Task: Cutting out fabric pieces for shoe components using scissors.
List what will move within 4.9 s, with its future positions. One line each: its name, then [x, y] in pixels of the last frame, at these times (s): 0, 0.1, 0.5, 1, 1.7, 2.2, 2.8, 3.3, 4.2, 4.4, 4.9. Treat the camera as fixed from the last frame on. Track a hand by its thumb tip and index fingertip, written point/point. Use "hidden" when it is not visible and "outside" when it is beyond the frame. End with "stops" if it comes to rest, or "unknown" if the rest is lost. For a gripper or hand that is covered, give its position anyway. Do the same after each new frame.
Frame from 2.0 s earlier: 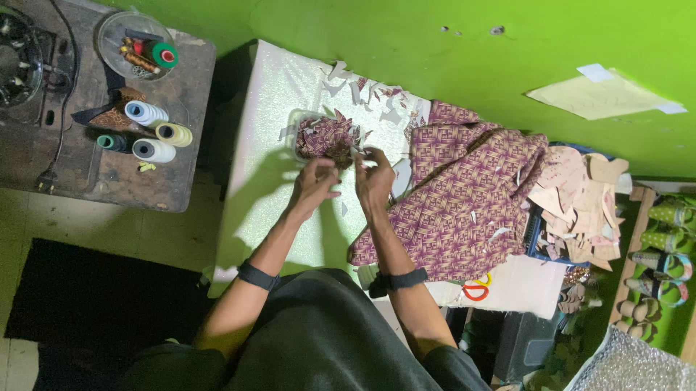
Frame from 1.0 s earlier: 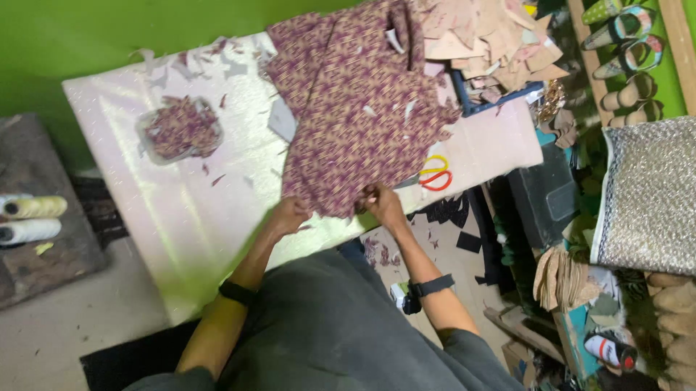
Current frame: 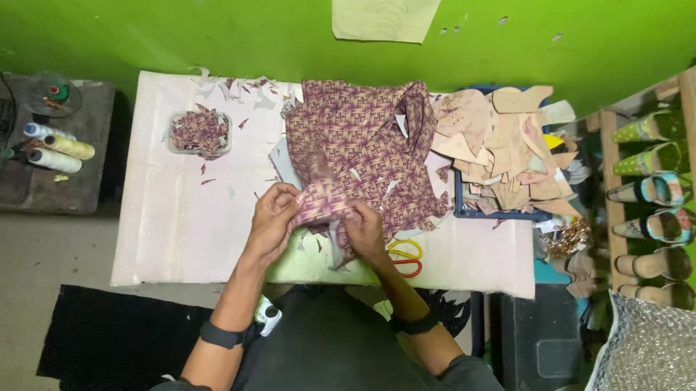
purple patterned fabric: [364, 157] [346, 156] [333, 149] [325, 148] [332, 151] [336, 152] [339, 150] [329, 151] stops
small pink pattern template: hidden hidden hidden hidden [328, 194] [291, 189] [286, 173] [282, 166] [284, 168] [282, 170] [280, 172]
left hand: [301, 200]/[298, 195] [281, 190]/[274, 183] [280, 201]/[302, 211] [279, 170]/[285, 165] [275, 175]/[286, 171] [271, 183]/[284, 177] [274, 174]/[277, 166] [272, 169]/[280, 161] [271, 164]/[274, 150] [273, 167]/[275, 155] [276, 173]/[272, 157]
right hand: [341, 220]/[339, 208] [350, 202]/[349, 189] [316, 169]/[316, 158] [258, 194]/[274, 159] [313, 200]/[320, 183] [301, 185]/[304, 179] [296, 195]/[306, 198] [305, 170]/[303, 161] [299, 164]/[305, 159] stops

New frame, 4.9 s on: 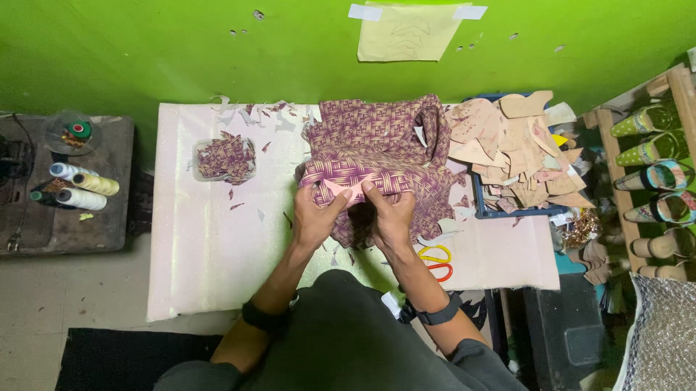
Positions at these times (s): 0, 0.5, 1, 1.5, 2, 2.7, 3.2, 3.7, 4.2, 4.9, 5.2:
purple patterned fabric: [378, 165] [406, 164] [417, 172] [422, 160] [399, 165] [382, 174] [388, 169] stops
small pink pattern template: [351, 191] [347, 199] [359, 206] [355, 195] [341, 189] [329, 173] [322, 179] [323, 183] [320, 189] stops
scissors with red and yellow handles: [428, 263] [428, 263] [420, 266] [421, 273] [425, 256] [346, 255] [340, 235] [336, 237] [335, 238] [336, 244] [337, 244]
left hand: [349, 192]/[341, 177] [351, 200]/[340, 179] [364, 208]/[352, 187] [358, 196]/[349, 178] [341, 190]/[335, 172] [328, 176]/[322, 161] [321, 180]/[310, 163] [322, 184]/[311, 167] [320, 190]/[306, 165] stops
right hand: [366, 185]/[372, 174] [405, 253]/[404, 245] [432, 268]/[436, 260] [428, 289]/[438, 273] [418, 276]/[424, 274] [377, 271]/[321, 275] [360, 249]/[314, 242] [339, 251]/[314, 241] [340, 255]/[315, 245] [348, 261]/[317, 257] [342, 259]/[319, 261]

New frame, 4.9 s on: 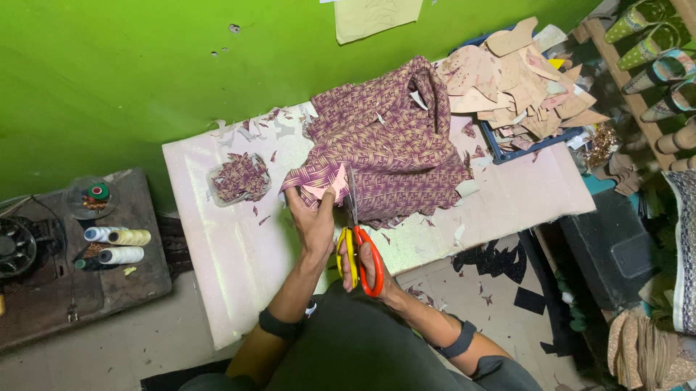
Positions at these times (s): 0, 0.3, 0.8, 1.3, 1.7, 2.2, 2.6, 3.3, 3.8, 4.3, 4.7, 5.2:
purple patterned fabric: [383, 144] [384, 147] [383, 145] [382, 145] [382, 146] [387, 145] [401, 138] [409, 131] [409, 122] stops
small pink pattern template: [331, 187] [331, 187] [333, 189] [327, 189] [327, 191] [336, 193] [348, 189] [354, 191] [364, 194] [361, 190] [369, 191] [370, 190]
scissors with red and yellow handles: [357, 234] [357, 233] [361, 231] [359, 231] [365, 230] [380, 227] [394, 217] [424, 202] [420, 193] [419, 188] stops
left hand: [331, 189]/[308, 174] [331, 188]/[306, 170] [333, 191]/[309, 174] [328, 192]/[305, 172] [328, 192]/[307, 170] [335, 194]/[320, 168] [345, 191]/[326, 165] [353, 193]/[339, 158] [361, 197]/[353, 157] [362, 192]/[350, 152] [371, 195]/[363, 155] [371, 192]/[359, 150]
right hand: [373, 245]/[343, 251] [367, 244]/[346, 253] [368, 233]/[349, 249] [370, 233]/[348, 251] [375, 235]/[358, 252] [396, 228]/[371, 249] [414, 217]/[389, 239] [453, 201]/[432, 219] [432, 198]/[423, 207] [443, 192]/[433, 194] [449, 192]/[426, 195] [443, 190]/[430, 193]

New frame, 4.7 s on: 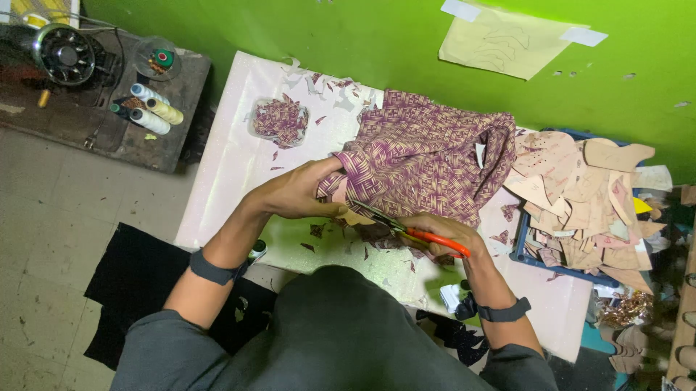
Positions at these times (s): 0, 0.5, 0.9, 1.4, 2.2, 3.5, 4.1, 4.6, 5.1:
purple patterned fabric: [426, 166] [427, 166] [427, 166] [427, 167] [427, 168] [420, 170] [406, 167] [394, 156] [394, 156]
small pink pattern template: [346, 207] [346, 206] [352, 210] [355, 211] [366, 212] [361, 223] [331, 197] [305, 174] [343, 197]
scissors with red and yellow handles: [409, 231] [409, 229] [408, 229] [407, 230] [401, 227] [390, 235] [387, 228] [374, 191] [407, 216]
small purple patterned fabric cutout: hidden hidden hidden hidden hidden hidden hidden [278, 166] [320, 182]
left hand: [344, 211]/[363, 170] [346, 209]/[362, 165] [352, 214]/[367, 167] [354, 215]/[369, 168] [364, 215]/[369, 162] [357, 226]/[364, 179] [279, 233]/[293, 215] [302, 182]/[298, 143] [338, 199]/[339, 173]
right hand: [428, 255]/[410, 242] [426, 248]/[416, 242] [421, 255]/[409, 242] [422, 252]/[411, 239] [403, 254]/[392, 234] [397, 259]/[382, 244] [387, 257]/[387, 243] [338, 209]/[353, 197] [362, 205]/[382, 210]

